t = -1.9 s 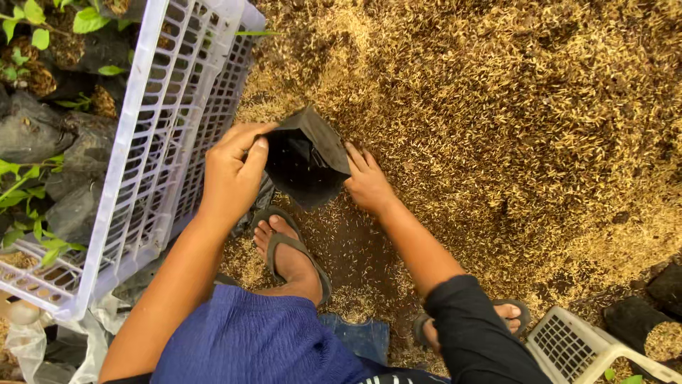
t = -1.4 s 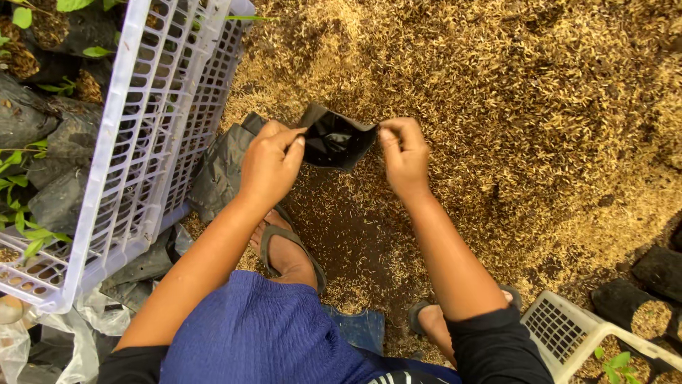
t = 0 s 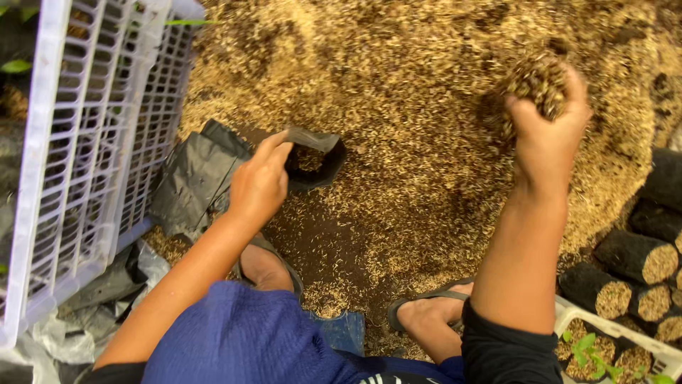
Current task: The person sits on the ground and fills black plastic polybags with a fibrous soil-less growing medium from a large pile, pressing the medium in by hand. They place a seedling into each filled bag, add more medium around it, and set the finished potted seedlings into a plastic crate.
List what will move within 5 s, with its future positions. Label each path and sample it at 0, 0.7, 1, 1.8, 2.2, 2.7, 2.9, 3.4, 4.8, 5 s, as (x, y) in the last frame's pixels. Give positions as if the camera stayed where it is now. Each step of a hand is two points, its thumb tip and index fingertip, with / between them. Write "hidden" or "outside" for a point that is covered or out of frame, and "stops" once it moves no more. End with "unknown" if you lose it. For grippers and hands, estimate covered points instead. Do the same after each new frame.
black plastic polybag: (312, 159) (316, 139) (300, 151) (297, 160) (298, 157) (301, 156) (304, 152) (303, 143) (305, 154) (303, 149)
left hand: (280, 169)/(288, 144) (277, 161)/(281, 125) (283, 181)/(278, 157) (287, 190)/(282, 182) (276, 177)/(272, 166) (284, 168)/(275, 151) (287, 162)/(277, 144) (287, 151)/(285, 119) (296, 174)/(288, 151) (323, 192)/(315, 187)
right hand: (508, 105)/(531, 69) (293, 152)/(294, 145) (302, 199)/(308, 192) (345, 170)/(345, 164) (419, 50)/outside (443, 100)/(460, 34) (466, 73)/(488, 26) (318, 127)/(323, 95) (339, 159)/(346, 155) (454, 124)/(507, 93)

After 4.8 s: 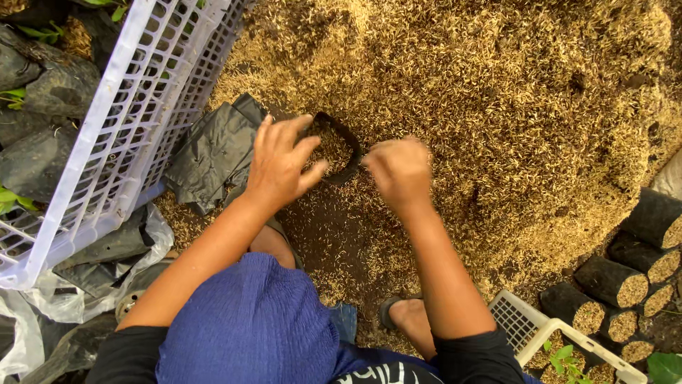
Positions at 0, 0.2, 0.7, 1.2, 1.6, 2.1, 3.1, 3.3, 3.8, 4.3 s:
black plastic polybag: (334, 148) (328, 144) (332, 144) (332, 144) (334, 135) (338, 134) (324, 137) stops
left hand: (320, 167)/(317, 143) (340, 188)/(333, 182) (321, 141)/(312, 129) (305, 138)/(321, 109) (305, 143)/(319, 114) (304, 143)/(319, 113) (281, 119)/(276, 90) (99, 89)/(60, 56) outside (162, 46)/outside
right hand: (364, 158)/(372, 155) (476, 143)/(530, 122) (539, 167)/(571, 147) (363, 154)/(367, 124) (333, 151)/(332, 135) (325, 160)/(320, 149) (664, 179)/outside (581, 225)/(609, 195) (559, 221)/(583, 183) (514, 251)/(537, 199)

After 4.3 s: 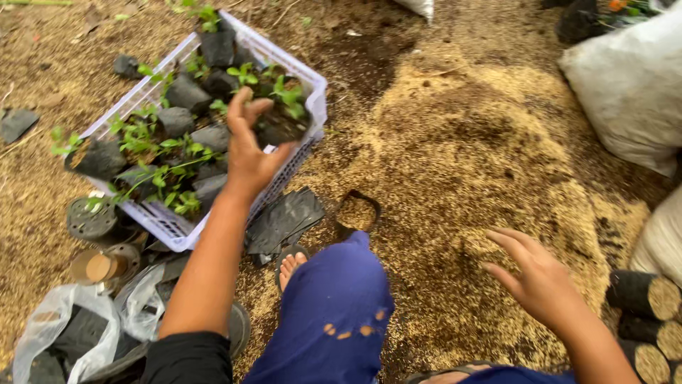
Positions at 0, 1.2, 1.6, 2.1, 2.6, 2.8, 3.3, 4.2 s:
green seedling with root ball: (279, 113) (572, 162) (541, 155) (527, 161) (535, 164) (533, 155) (529, 164) (558, 168)
small worn black polybag: (277, 125) (555, 173) (524, 168) (507, 173) (508, 165) (515, 168) (508, 176) (529, 175)
left hand: (297, 144)/(246, 89) (512, 196)/(519, 179) (497, 154)/(507, 152) (474, 144)/(500, 163) (478, 141)/(489, 160) (485, 145)/(508, 165) (483, 152)/(500, 173) (494, 162)/(511, 187)
right hand: (485, 268)/(490, 232) (535, 185)/(569, 168) (509, 186)/(530, 165) (496, 193)/(523, 155) (485, 186)/(513, 156) (488, 192)/(522, 154) (483, 208)/(534, 157) (520, 193)/(510, 172)

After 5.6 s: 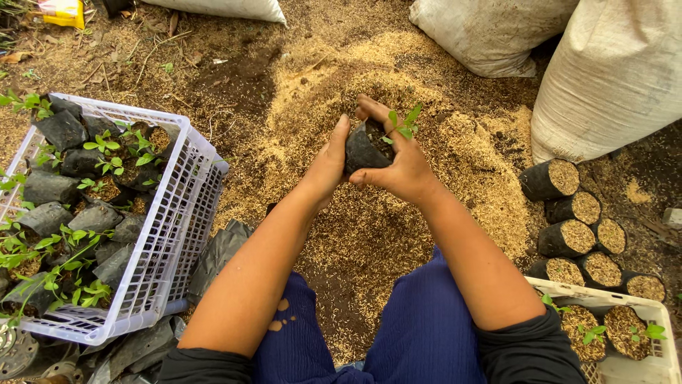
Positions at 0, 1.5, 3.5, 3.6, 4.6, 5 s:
green seedling with root ball: (380, 139) (394, 152) (343, 159) (345, 155) (285, 207) (277, 218)
small worn black polybag: (364, 150) (391, 149) hidden hidden hidden hidden
left hand: (342, 117)/(372, 140) (398, 138)/(395, 131) outside outside (278, 240)/(273, 229) (278, 239)/(272, 230)
right hand: (346, 186)/(362, 103) (415, 158)/(390, 130) (360, 132)/(342, 132) (363, 135)/(343, 134) (289, 229)/(291, 206) (290, 239)/(289, 209)

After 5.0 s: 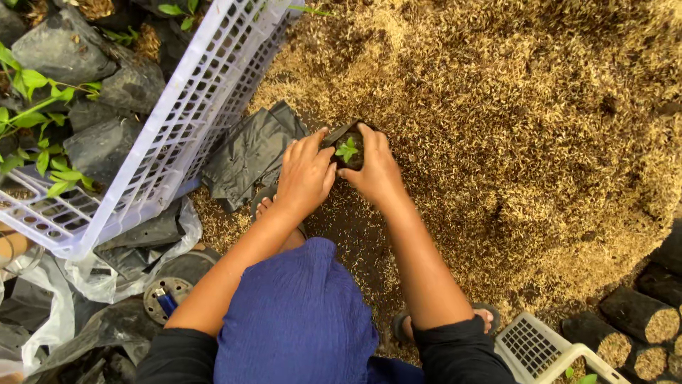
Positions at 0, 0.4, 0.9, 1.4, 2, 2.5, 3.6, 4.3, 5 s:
black plastic polybag: (347, 144) (358, 155) (349, 162) (352, 168) (352, 168) (354, 159) (358, 157) (347, 156) (349, 151)
left hand: (333, 166)/(330, 148) (332, 162)/(330, 146) (317, 169)/(317, 157) (301, 173)/(304, 160) (310, 169)/(311, 149) (320, 168)/(319, 147) (336, 181)/(336, 154) (328, 167)/(325, 147) (330, 139)/(327, 122)
right hand: (346, 169)/(364, 127) (371, 165)/(374, 152) (367, 178)/(376, 163) (480, 218)/(520, 200) (470, 189)/(487, 173) (364, 151)/(378, 120) (468, 166)/(469, 140) (363, 137)/(352, 134) (339, 133)/(348, 136)

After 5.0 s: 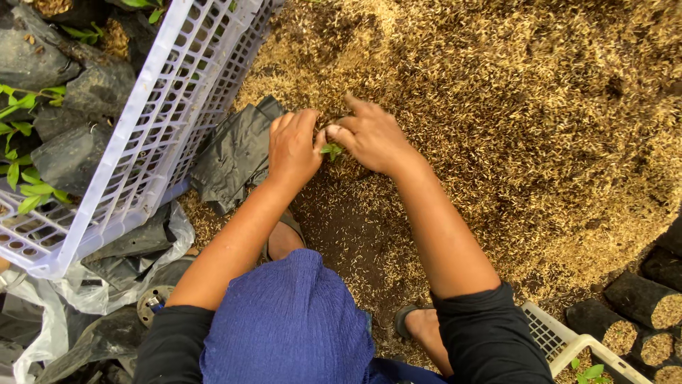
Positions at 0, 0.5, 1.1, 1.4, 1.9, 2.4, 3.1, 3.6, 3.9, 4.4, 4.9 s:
black plastic polybag: (341, 144) (349, 152) (349, 152) (349, 152) (349, 152) (349, 152) (349, 152) (349, 152) (356, 147) (340, 151) (339, 145)
left hand: (322, 132)/(317, 115) (320, 140)/(312, 123) (305, 155)/(301, 138) (299, 156)/(294, 138) (293, 159)/(290, 143) (296, 159)/(292, 143) (294, 160)/(292, 143) (327, 169)/(321, 153) (351, 177)/(351, 143) (352, 196)/(362, 171) (322, 136)/(315, 121)
right hand: (331, 126)/(341, 128) (393, 96)/(381, 77) (467, 63)/(467, 47) (410, 163)/(407, 130) (540, 83)/(557, 52) (456, 114)/(498, 67) (456, 109)/(501, 54) (474, 99)/(491, 78) (493, 99)/(488, 85) (363, 109)/(358, 94) (339, 141)/(342, 112)

